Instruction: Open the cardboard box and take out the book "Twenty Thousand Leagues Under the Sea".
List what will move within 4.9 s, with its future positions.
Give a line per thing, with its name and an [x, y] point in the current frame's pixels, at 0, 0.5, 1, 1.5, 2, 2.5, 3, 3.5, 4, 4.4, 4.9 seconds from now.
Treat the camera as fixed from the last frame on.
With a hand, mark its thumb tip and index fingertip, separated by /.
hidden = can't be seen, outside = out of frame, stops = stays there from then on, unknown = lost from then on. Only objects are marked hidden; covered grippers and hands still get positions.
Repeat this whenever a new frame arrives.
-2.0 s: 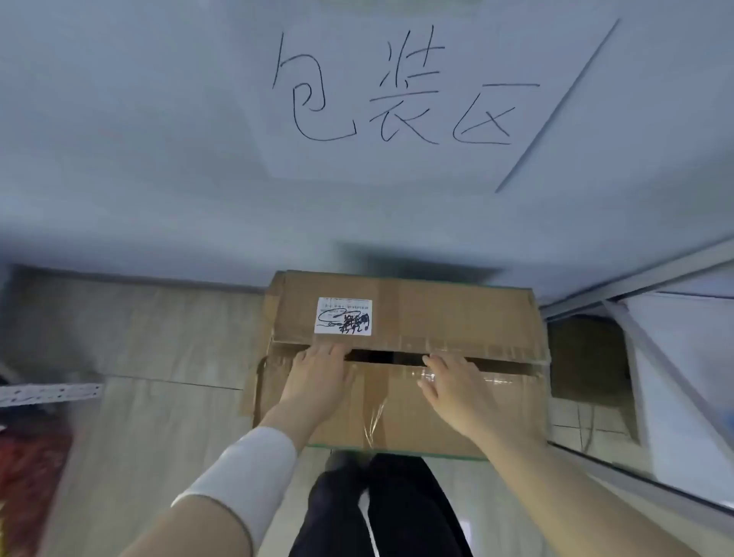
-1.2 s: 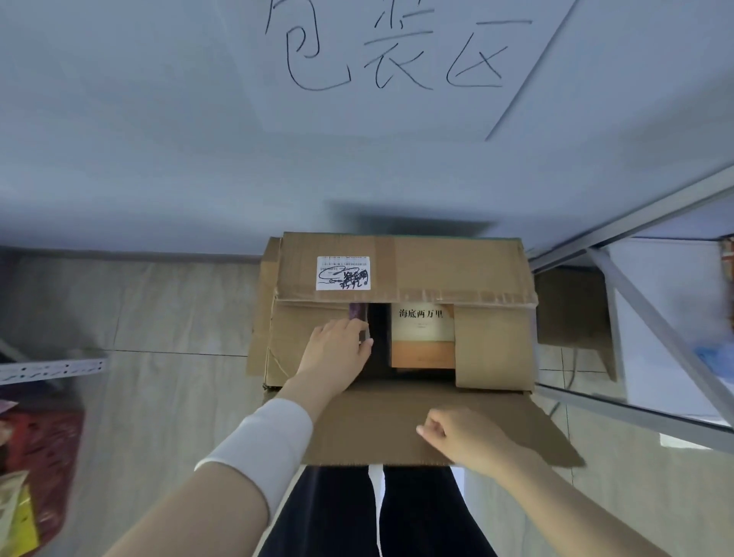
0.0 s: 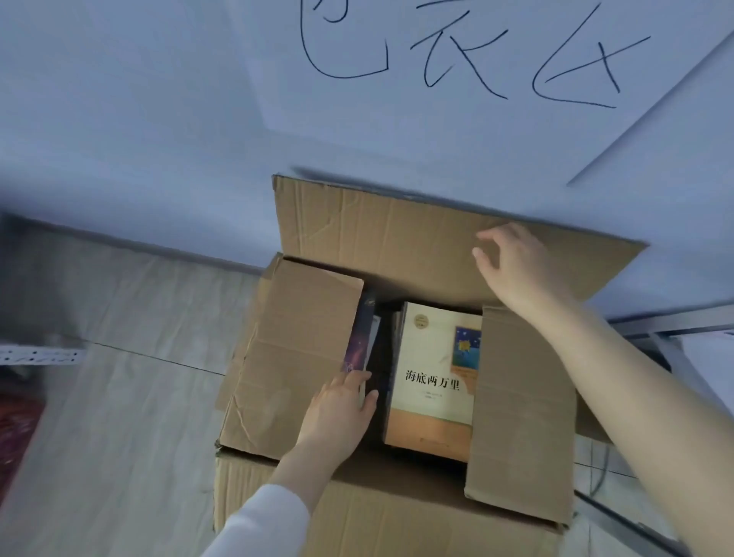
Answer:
brown cardboard box: [413, 373] [409, 383] [386, 381] [412, 374] [419, 383] stops
"Twenty Thousand Leagues Under the Sea" book stack: [437, 381] [437, 381] [437, 381] [437, 381] [437, 381] [437, 381] [443, 381] [453, 380] [481, 400] outside hidden
left hand: [373, 387]/[370, 364] [373, 388]/[362, 367] [225, 356]/[221, 332] [325, 363]/[326, 341] [433, 385]/[426, 355] [426, 412]/[414, 380] [411, 394]/[389, 379] [423, 402]/[399, 387] [443, 426]/[423, 396] outside unknown
right hand: [477, 246]/[480, 230] [449, 304]/[450, 292] [360, 372]/[366, 357] [407, 389]/[420, 385] [559, 421]/[577, 407] [543, 403]/[550, 379] [471, 358]/[477, 360] [478, 361]/[476, 361] [520, 376]/[520, 373] [534, 488]/[537, 482] unknown

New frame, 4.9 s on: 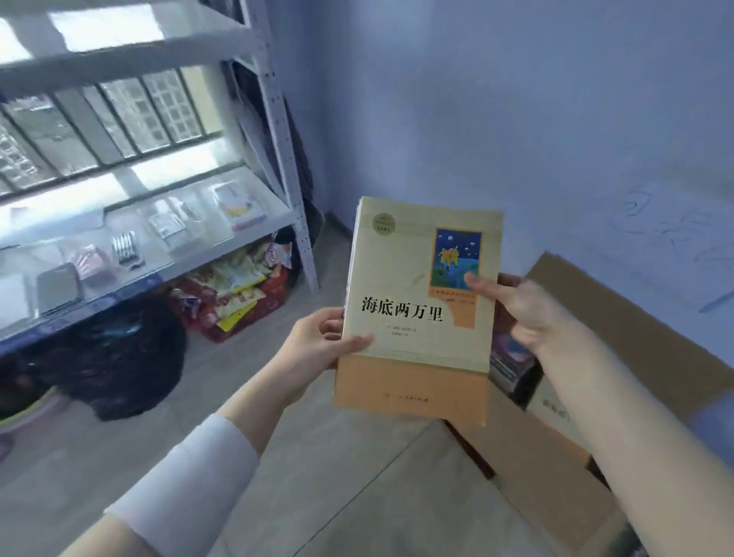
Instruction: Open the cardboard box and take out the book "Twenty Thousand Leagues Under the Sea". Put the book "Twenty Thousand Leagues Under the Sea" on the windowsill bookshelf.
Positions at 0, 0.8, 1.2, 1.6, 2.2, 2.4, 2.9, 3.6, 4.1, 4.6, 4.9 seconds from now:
"Twenty Thousand Leagues Under the Sea" book stack: [421, 310] outside outside outside outside outside outside outside outside outside hidden
left hand: [370, 339]/[363, 319] outside outside outside outside outside outside outside outside outside outside
right hand: [464, 278]/[463, 278] outside outside outside outside outside outside outside outside outside outside

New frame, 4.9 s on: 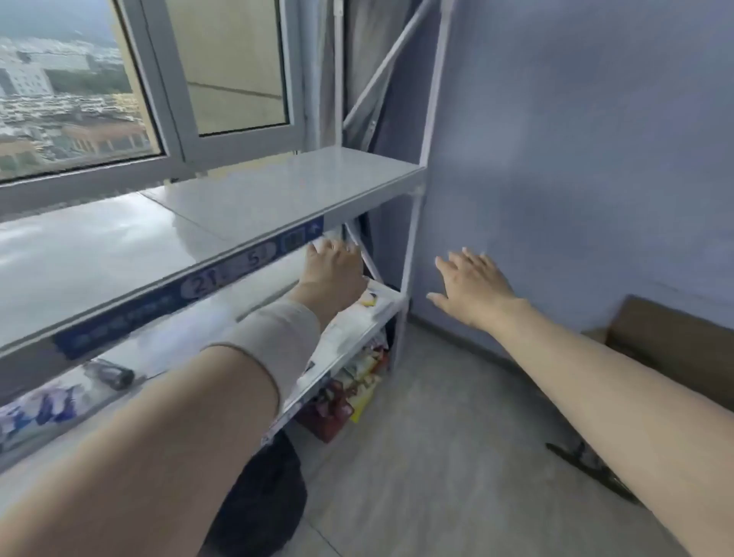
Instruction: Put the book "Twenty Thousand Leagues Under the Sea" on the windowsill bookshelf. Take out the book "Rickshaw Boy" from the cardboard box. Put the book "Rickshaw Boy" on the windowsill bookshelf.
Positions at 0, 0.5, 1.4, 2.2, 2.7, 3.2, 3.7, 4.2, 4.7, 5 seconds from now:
"Rickshaw Boy" book stack: hidden [691, 398] [691, 398] [693, 417] [692, 419] [712, 407] outside [721, 321] [527, 318] [374, 279]
left hand: [365, 275]/[349, 253] [653, 313]/[643, 300] outside [674, 392]/[653, 395] [673, 397]/[657, 399] [690, 383]/[675, 384] [723, 346]/[708, 348] [695, 297]/[676, 299] [499, 298]/[484, 296] [326, 261]/[308, 258]
right hand: [428, 287]/[439, 252] [729, 345]/outside outside [719, 431]/[725, 440] [720, 438]/[725, 448] outside outside outside/[723, 341] [565, 339]/[529, 331] [422, 294]/[390, 291]

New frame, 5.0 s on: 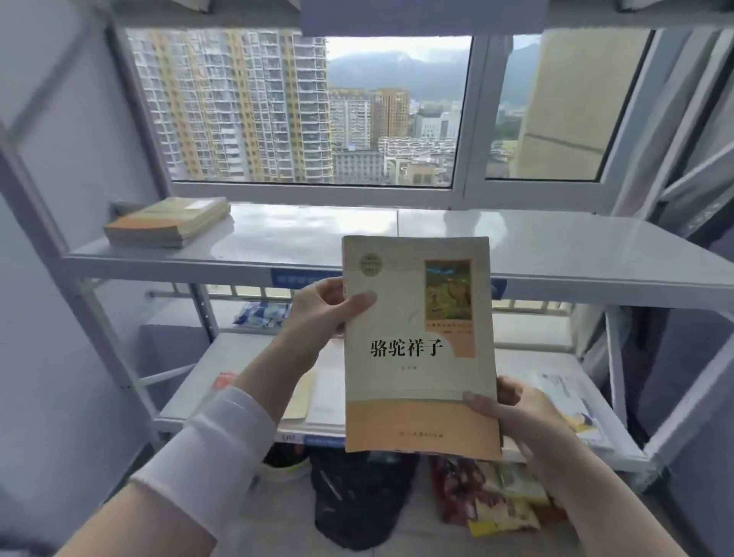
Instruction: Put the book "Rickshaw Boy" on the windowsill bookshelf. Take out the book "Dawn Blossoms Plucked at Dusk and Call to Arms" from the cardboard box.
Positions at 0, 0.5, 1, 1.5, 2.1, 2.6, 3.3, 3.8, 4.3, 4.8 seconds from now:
"Rickshaw Boy" book stack: [420, 347] [273, 211] [241, 190] [237, 181] [247, 216] [250, 216] [243, 217] [243, 217] hidden hidden
left hand: [372, 298]/[370, 289] [236, 180]/[236, 180] [213, 180]/[209, 164] [216, 171]/[215, 160] [239, 208]/[236, 209] [244, 210]/[242, 214] [250, 197]/[239, 191] [320, 231]/[331, 214] [695, 467]/[727, 432] unknown
right hand: [459, 402]/[459, 381] [303, 243]/[308, 238] [262, 227]/[275, 215] [266, 219]/[272, 211] [265, 225]/[274, 235] [268, 225]/[277, 232] [275, 212]/[301, 228] [345, 247]/[376, 230] outside unknown

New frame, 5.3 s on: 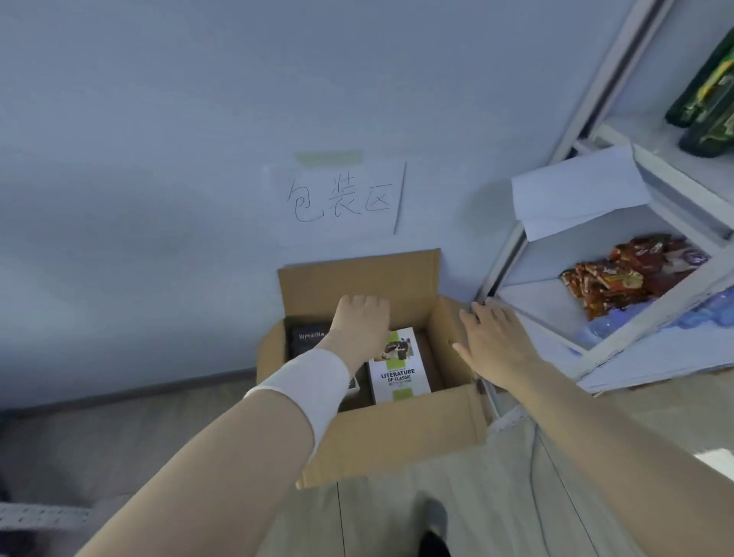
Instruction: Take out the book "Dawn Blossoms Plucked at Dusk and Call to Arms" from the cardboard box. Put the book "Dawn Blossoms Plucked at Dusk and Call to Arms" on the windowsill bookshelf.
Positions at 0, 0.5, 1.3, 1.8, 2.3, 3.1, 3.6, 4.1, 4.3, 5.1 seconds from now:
white and green "Dawn Blossoms Plucked at Dusk" book stack: [397, 368] [397, 368] [398, 371] [398, 363] [406, 335] [289, 440] hidden hidden hidden hidden
left hand: [383, 323]/[380, 300] [401, 331]/[386, 322] [381, 351]/[373, 366] [382, 342]/[373, 358] [383, 316]/[379, 326] [197, 433]/[197, 451] unknown
right hand: [451, 337]/[463, 303] [439, 340]/[443, 327] [415, 383]/[418, 381] [415, 376]/[412, 372] [429, 355]/[426, 350] [360, 452]/[339, 425] unknown

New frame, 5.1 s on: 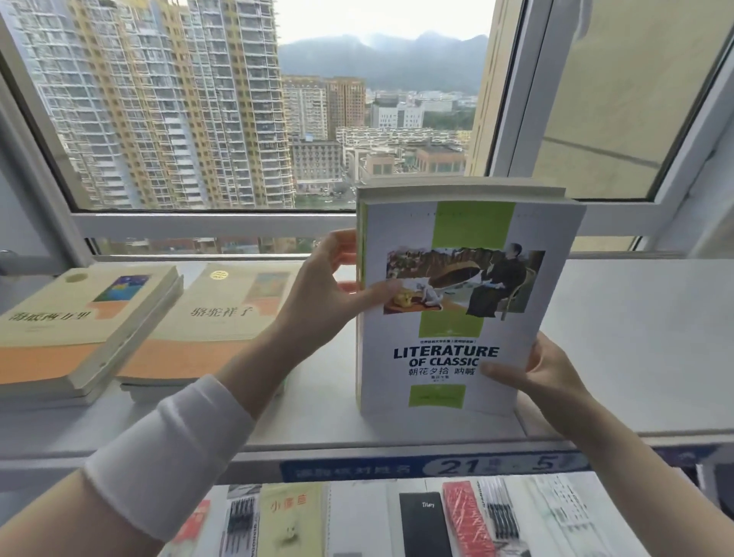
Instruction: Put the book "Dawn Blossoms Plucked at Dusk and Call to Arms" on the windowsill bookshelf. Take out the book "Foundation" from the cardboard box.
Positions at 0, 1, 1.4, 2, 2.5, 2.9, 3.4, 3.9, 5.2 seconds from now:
white and green "Dawn Blossoms Plucked at Dusk" book stack: [453, 301] [399, 323] [410, 321] [402, 326] [402, 326] hidden hidden hidden hidden
left hand: [401, 286]/[376, 237] [361, 284]/[347, 293] [367, 286]/[353, 295] [377, 269]/[343, 259] [574, 416]/[555, 345] unknown
right hand: [484, 377]/[483, 330] [429, 329]/[435, 341] [444, 328]/[446, 342] [445, 312]/[482, 331] [663, 480]/[710, 408] unknown

